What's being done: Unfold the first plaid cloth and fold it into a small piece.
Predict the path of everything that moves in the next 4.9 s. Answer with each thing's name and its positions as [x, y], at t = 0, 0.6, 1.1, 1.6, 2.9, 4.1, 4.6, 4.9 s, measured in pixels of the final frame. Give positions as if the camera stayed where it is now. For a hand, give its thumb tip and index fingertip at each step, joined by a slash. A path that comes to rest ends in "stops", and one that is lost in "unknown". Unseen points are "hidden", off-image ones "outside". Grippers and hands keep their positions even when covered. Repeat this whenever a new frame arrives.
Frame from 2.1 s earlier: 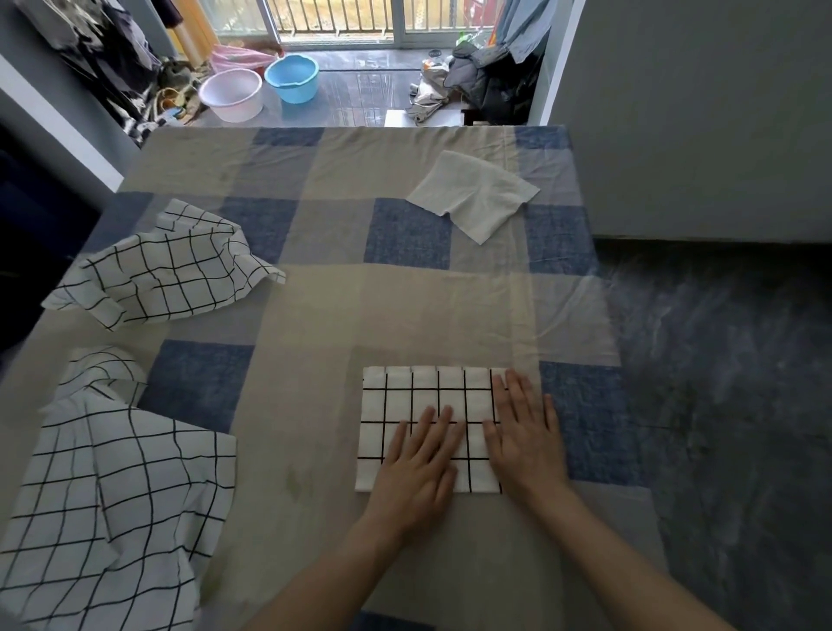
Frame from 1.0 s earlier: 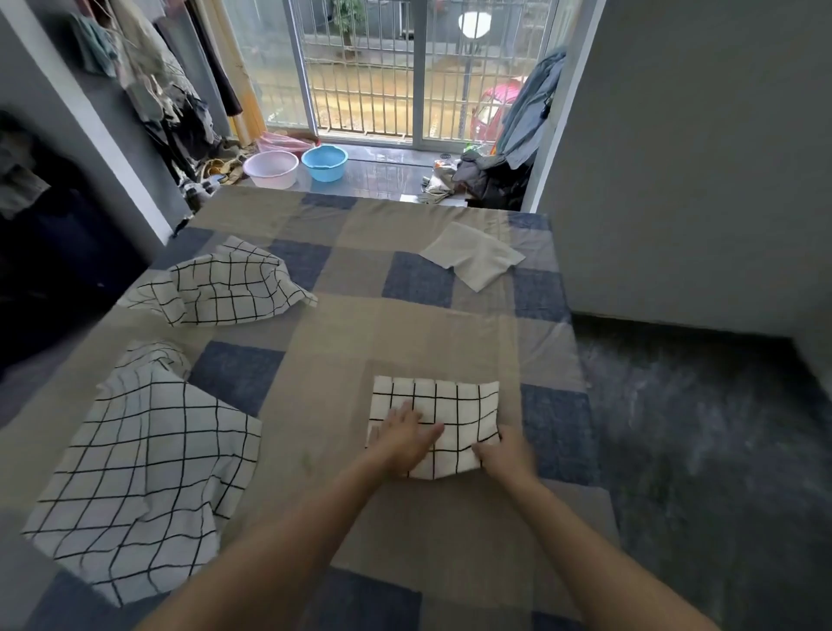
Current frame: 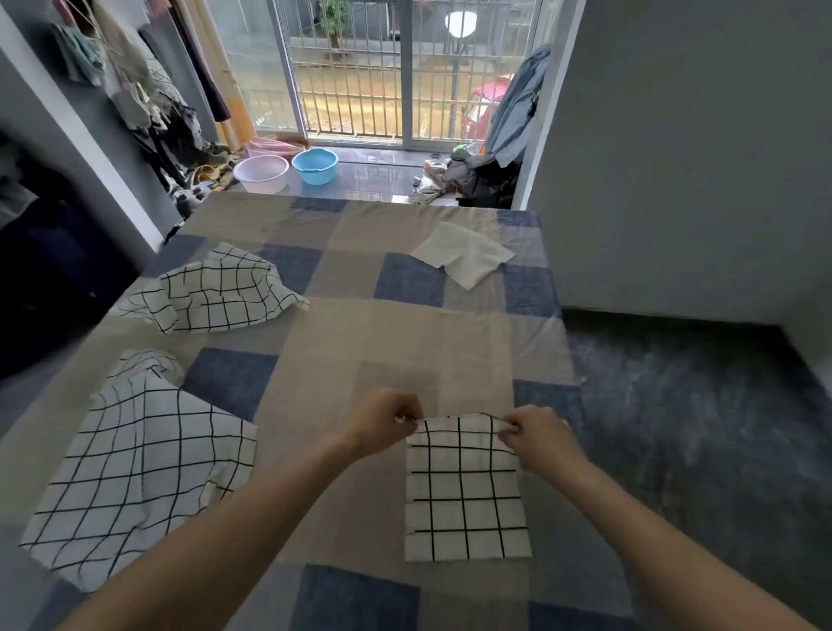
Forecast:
white cloth with black grid: [465, 489] [468, 518] [466, 518] [466, 518] [465, 493] [346, 510] stops
left hand: [411, 422]/[416, 421] [433, 520]/[443, 519] [454, 541]/[454, 475] [450, 570]/[448, 470] [449, 468]/[458, 463] [306, 498]/[289, 486] [318, 533]/[334, 493] [311, 535]/[320, 494]
right hand: [501, 429]/[504, 437] [535, 572]/[510, 540] [458, 517]/[464, 479] [499, 503]/[513, 457] [494, 496]/[491, 482] [372, 518]/[385, 505] [356, 544]/[351, 510] [351, 536]/[344, 503]

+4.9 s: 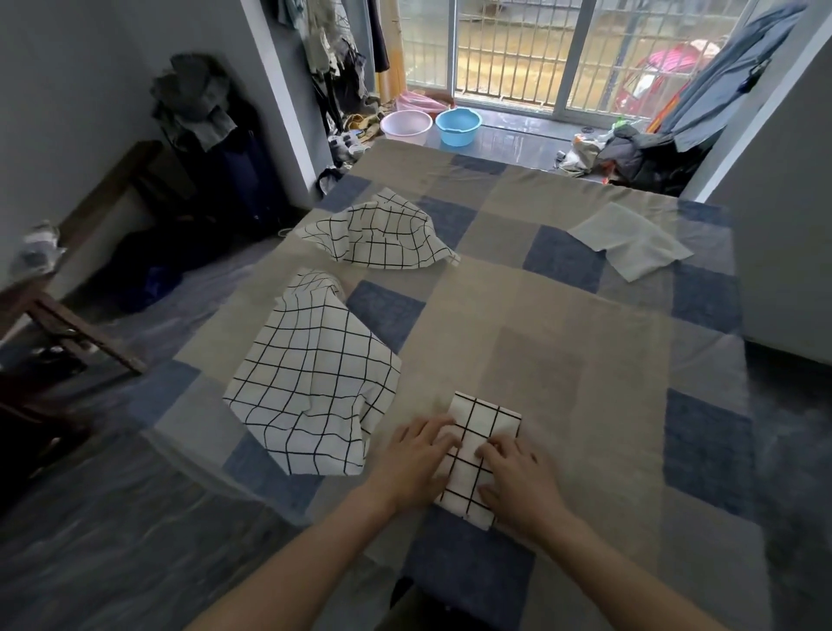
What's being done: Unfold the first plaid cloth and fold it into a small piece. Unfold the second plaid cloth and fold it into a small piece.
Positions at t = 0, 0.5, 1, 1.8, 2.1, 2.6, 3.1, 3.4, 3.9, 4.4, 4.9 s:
white cloth with black grid: [315, 377] [315, 377] [278, 341] [225, 268] [150, 297] [248, 371] [269, 372] [277, 375] stops
left hand: [446, 470]/[458, 437] [270, 425]/[273, 408] [241, 398]/[247, 365] [123, 186]/[117, 185] [43, 255]/[68, 241] [195, 250]/[218, 234] [275, 275]/[278, 271] [271, 259]/[273, 254] [288, 358]/[306, 335] [305, 355]/[324, 330] [269, 303]/[270, 280]
right hand: [480, 483]/[476, 452] [373, 469]/[358, 423] [264, 388]/[273, 399] [263, 234]/[263, 248] [182, 318]/[189, 305] [340, 270]/[356, 276] [264, 396]/[277, 376] [322, 420]/[328, 410] [298, 377]/[318, 355] [291, 397]/[315, 370] [307, 438]/[336, 408]

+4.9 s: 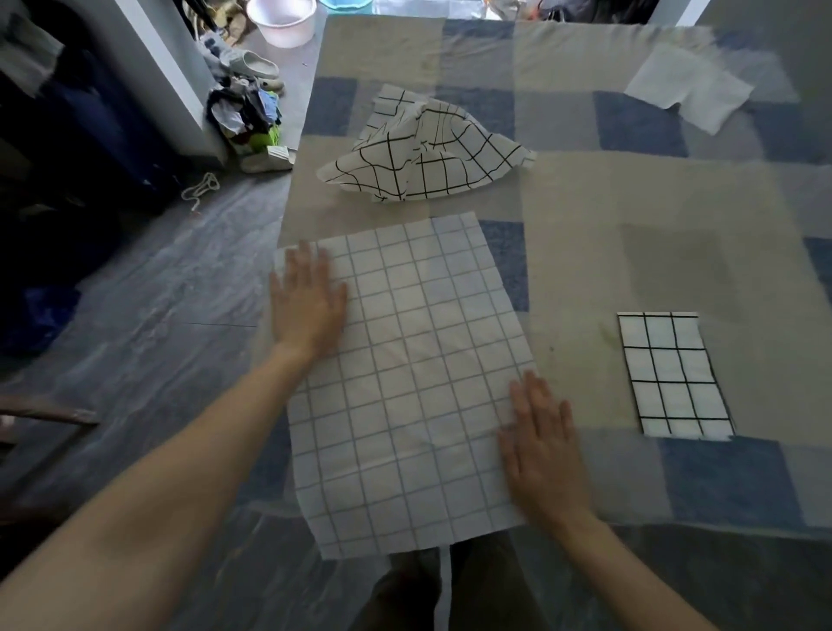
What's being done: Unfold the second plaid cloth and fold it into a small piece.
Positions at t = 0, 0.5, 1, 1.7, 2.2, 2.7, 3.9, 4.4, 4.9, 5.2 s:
white cloth with black grid: [410, 377] [410, 377] [410, 377] [431, 393] [456, 379] [452, 358] stops
left hand: [339, 284]/[320, 252] [270, 324]/[256, 310] [459, 567]/[444, 459] [307, 453]/[310, 464] [326, 343]/[332, 354] [438, 374]/[443, 356] [433, 369]/[428, 322] [428, 367]/[428, 321] [429, 369]/[428, 323] [410, 370]/[413, 325]
right hand: [505, 431]/[516, 382] [506, 499]/[492, 432] [493, 534]/[486, 479] [579, 509]/[587, 509] [563, 364]/[572, 361] [485, 342]/[492, 309] [483, 324]/[504, 289] [524, 377]/[536, 338] [460, 352]/[468, 313] [469, 355]/[475, 314]

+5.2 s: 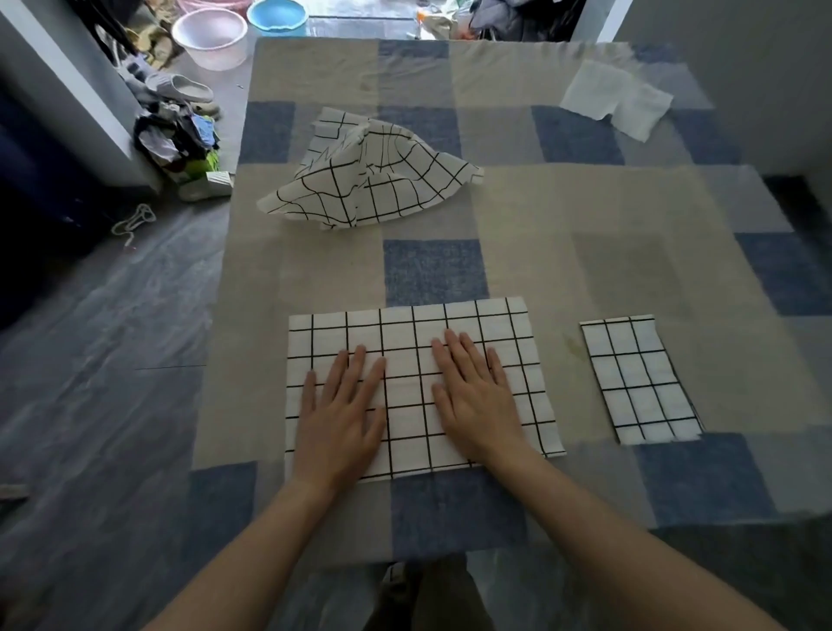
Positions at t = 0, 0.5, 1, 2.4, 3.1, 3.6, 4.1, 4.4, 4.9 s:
white cloth with black grid: [416, 388] [416, 388] [416, 388] [416, 388] [455, 431] [438, 353] [432, 355] [431, 348] [436, 326]
left hand: [378, 407]/[376, 358] [440, 416]/[426, 365] [385, 440]/[383, 393] [421, 485]/[387, 389] [345, 449]/[334, 459] [330, 292]/[332, 289] [326, 303]/[327, 305] [317, 329]/[313, 336] [305, 299]/[299, 292]
right hand: [439, 383]/[441, 339] [438, 384]/[441, 339] [438, 381]/[442, 336] [494, 500]/[473, 455] [606, 408]/[632, 395] [522, 281]/[528, 280] [524, 329]/[529, 329] [528, 306]/[525, 309] [540, 279]/[547, 273]

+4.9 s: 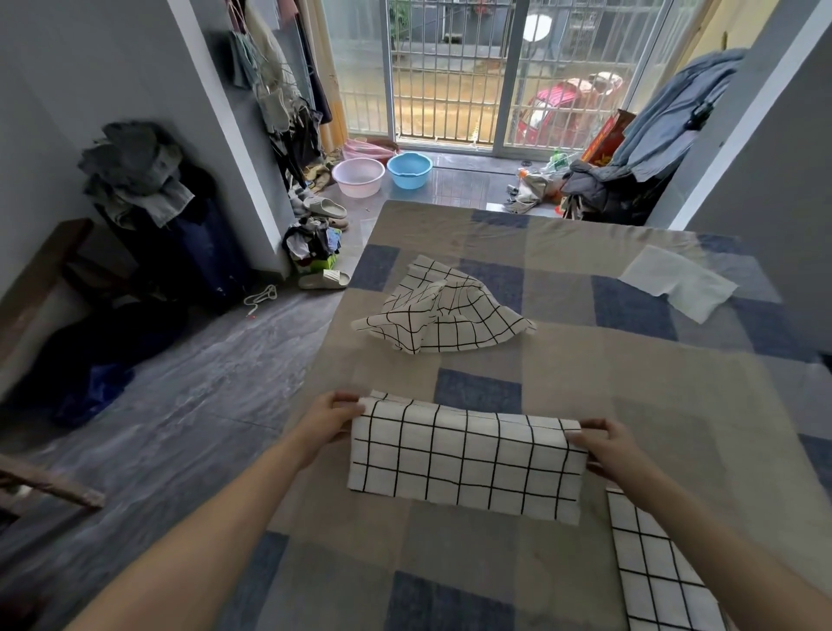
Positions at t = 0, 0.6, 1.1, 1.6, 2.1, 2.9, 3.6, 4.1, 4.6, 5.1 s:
white cloth with black grid: [465, 455] [464, 431] [452, 484] stops
left hand: [364, 408]/[361, 401] [349, 444]/[359, 438] [353, 472]/[340, 488] [444, 482]/[457, 455] [435, 486]/[450, 451] [363, 462]/[370, 431] [454, 488]/[456, 451] [393, 483]/[391, 441] [397, 478]/[398, 436] [350, 526]/[353, 500]
right hand: [564, 436]/[575, 432] [571, 476]/[584, 456] [556, 498]/[573, 491] [556, 492]/[561, 496] [465, 458]/[474, 434] [505, 478]/[518, 441] [506, 480]/[519, 444] [406, 477]/[415, 432] [518, 489]/[527, 454] [494, 528]/[481, 483]

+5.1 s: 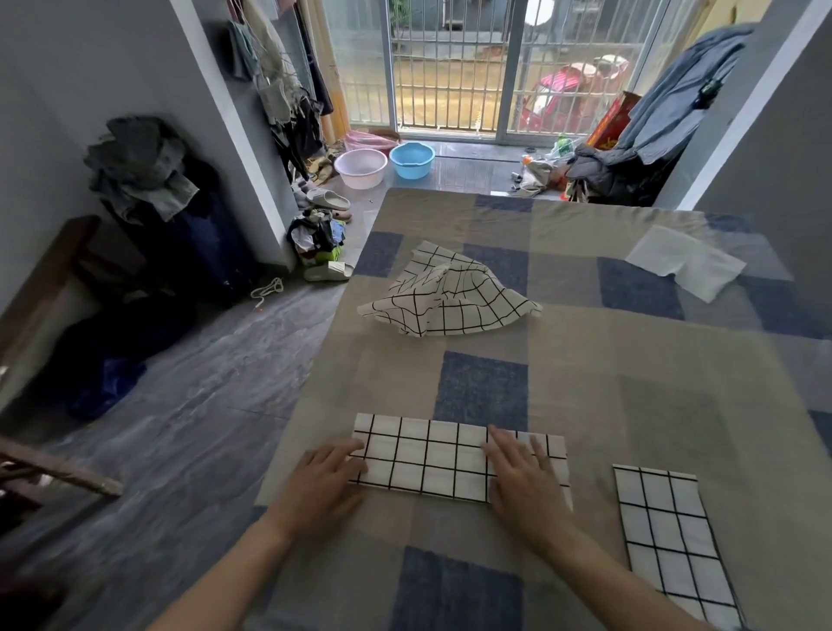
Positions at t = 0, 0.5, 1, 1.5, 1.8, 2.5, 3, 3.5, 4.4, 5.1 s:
white cloth with black grid: [458, 461] [465, 470] [502, 511] [539, 518] [538, 513] [538, 507] [538, 507] [538, 507] [538, 507] [614, 438]
left hand: [360, 503]/[363, 478] [386, 476]/[385, 469] [437, 544]/[446, 471] [493, 543]/[479, 541] [503, 532]/[479, 538] [515, 568]/[528, 526] [509, 564]/[512, 510] [489, 555]/[506, 514] [497, 562]/[502, 498] [602, 410]/[601, 415]
right hand: [502, 503]/[488, 461] [409, 486]/[412, 457] [501, 564]/[493, 560] [559, 552]/[555, 543] [564, 525]/[579, 514] [535, 498]/[543, 465] [553, 480]/[583, 455] [534, 516]/[545, 479] [509, 574]/[524, 537] [678, 406]/[673, 406]

